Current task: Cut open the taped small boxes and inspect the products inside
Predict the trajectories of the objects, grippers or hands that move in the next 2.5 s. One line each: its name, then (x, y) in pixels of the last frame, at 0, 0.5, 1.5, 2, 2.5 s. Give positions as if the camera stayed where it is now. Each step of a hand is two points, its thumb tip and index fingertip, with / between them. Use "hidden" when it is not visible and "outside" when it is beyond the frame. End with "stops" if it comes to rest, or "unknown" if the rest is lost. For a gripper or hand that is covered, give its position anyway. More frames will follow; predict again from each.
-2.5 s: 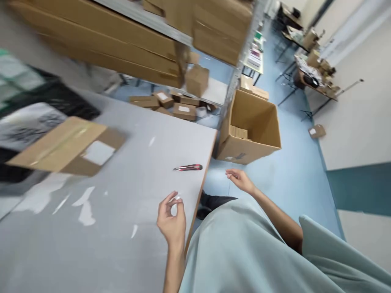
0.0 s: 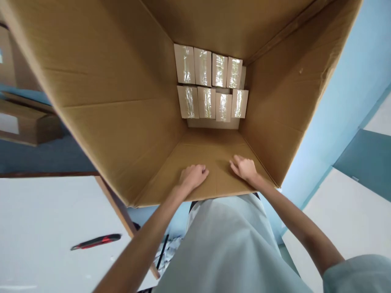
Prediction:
small taped cardboard box: (224, 107) (221, 106) (224, 120) (161, 223) outside
right hand: (231, 162)/(233, 162) (217, 96)/(222, 95) (226, 111)/(231, 102) outside/(171, 268) outside

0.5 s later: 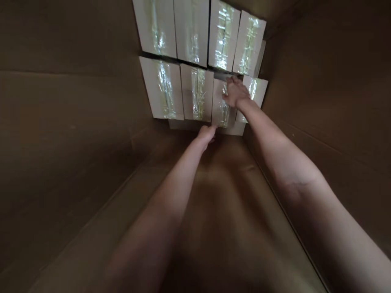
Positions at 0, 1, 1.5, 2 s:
small taped cardboard box: (224, 103) (231, 131) hidden hidden
right hand: (221, 85)/(227, 85) (242, 123)/(252, 102) unknown

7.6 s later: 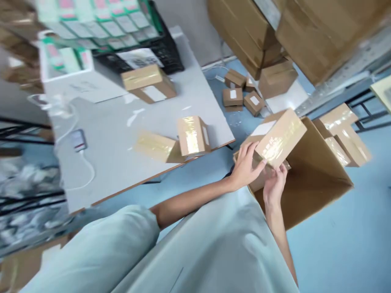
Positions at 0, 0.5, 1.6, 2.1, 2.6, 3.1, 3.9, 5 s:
small taped cardboard box: (159, 147) (159, 147) (159, 147) (159, 147) (159, 147) (159, 147) (159, 147) (107, 149)
small taped cardboard box: (276, 140) (168, 129) hidden hidden hidden (170, 132) stops
small taped cardboard box: hidden hidden (251, 155) (256, 162) (285, 171) (237, 143) (75, 167) (103, 159)
left hand: (265, 160)/(260, 143) (177, 149)/(160, 144) (245, 159)/(244, 157) (249, 163)/(247, 161) unknown
right hand: (277, 167)/(279, 162) (185, 150)/(189, 140) (247, 166)/(247, 166) (252, 166)/(252, 167) (278, 180)/(281, 180) (231, 189)/(256, 172) (78, 184)/(102, 171) (133, 158)/(140, 141)

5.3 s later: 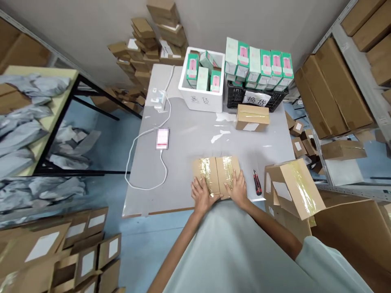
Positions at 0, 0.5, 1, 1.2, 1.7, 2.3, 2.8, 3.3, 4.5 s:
small taped cardboard box: (229, 175) (216, 136) stops
small taped cardboard box: (271, 186) (271, 186) (271, 186) (271, 186) (271, 186) (271, 186) (271, 186) (281, 185) (257, 137)
small taped cardboard box: (296, 189) (296, 189) (301, 182) (293, 183) (250, 153) (250, 155) (240, 138) (237, 136) (237, 136)
small taped cardboard box: (206, 177) (193, 134) stops
left hand: (221, 192)/(202, 176) (210, 149)/(202, 138) unknown
right hand: (226, 182)/(234, 169) (214, 140)/(223, 130) (285, 187)/(306, 169) (277, 182)/(291, 162) (240, 138)/(245, 133) (252, 172)/(260, 163) (245, 148)/(246, 144) (270, 182)/(285, 173) (256, 114)/(268, 114)

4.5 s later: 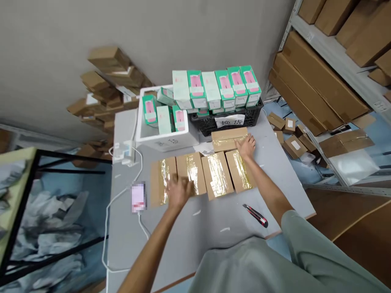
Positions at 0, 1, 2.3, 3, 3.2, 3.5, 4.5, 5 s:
small taped cardboard box: (230, 139) (232, 133) (225, 221) (218, 233) (219, 231) (217, 232) (213, 233) (209, 244)
left hand: (192, 178)/(187, 173) (227, 146)/(216, 132) (215, 250)/(209, 220) (204, 266)/(194, 240) (206, 263)/(196, 236) (204, 259)/(201, 240) (202, 266)/(195, 247) (189, 266)/(190, 255)
right hand: (237, 137)/(251, 132) (245, 136)/(249, 133) (241, 229)/(249, 209) (242, 243)/(246, 227) (236, 245)/(238, 227) (229, 244)/(232, 227) (237, 243)/(235, 233) (232, 243)/(232, 234)

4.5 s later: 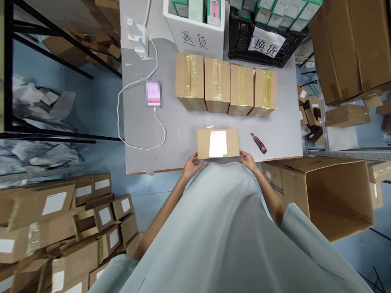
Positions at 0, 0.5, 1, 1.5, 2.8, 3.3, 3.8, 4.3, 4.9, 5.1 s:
left hand: (207, 161)/(200, 151) (200, 152)/(199, 149) (192, 147)/(194, 147) (204, 159)/(199, 150) (200, 156)/(198, 154) (192, 147)/(193, 145) (192, 148)/(191, 144) (202, 153)/(200, 146) (196, 145)/(199, 147) (197, 152)/(198, 149)
right hand: (237, 156)/(235, 152) (239, 146)/(237, 144) (239, 142)/(236, 144) (230, 154)/(230, 146) (232, 153)/(231, 150) (235, 138)/(236, 146) (239, 142)/(236, 142) (229, 152)/(230, 146) (237, 142)/(236, 150) (236, 150)/(234, 148)

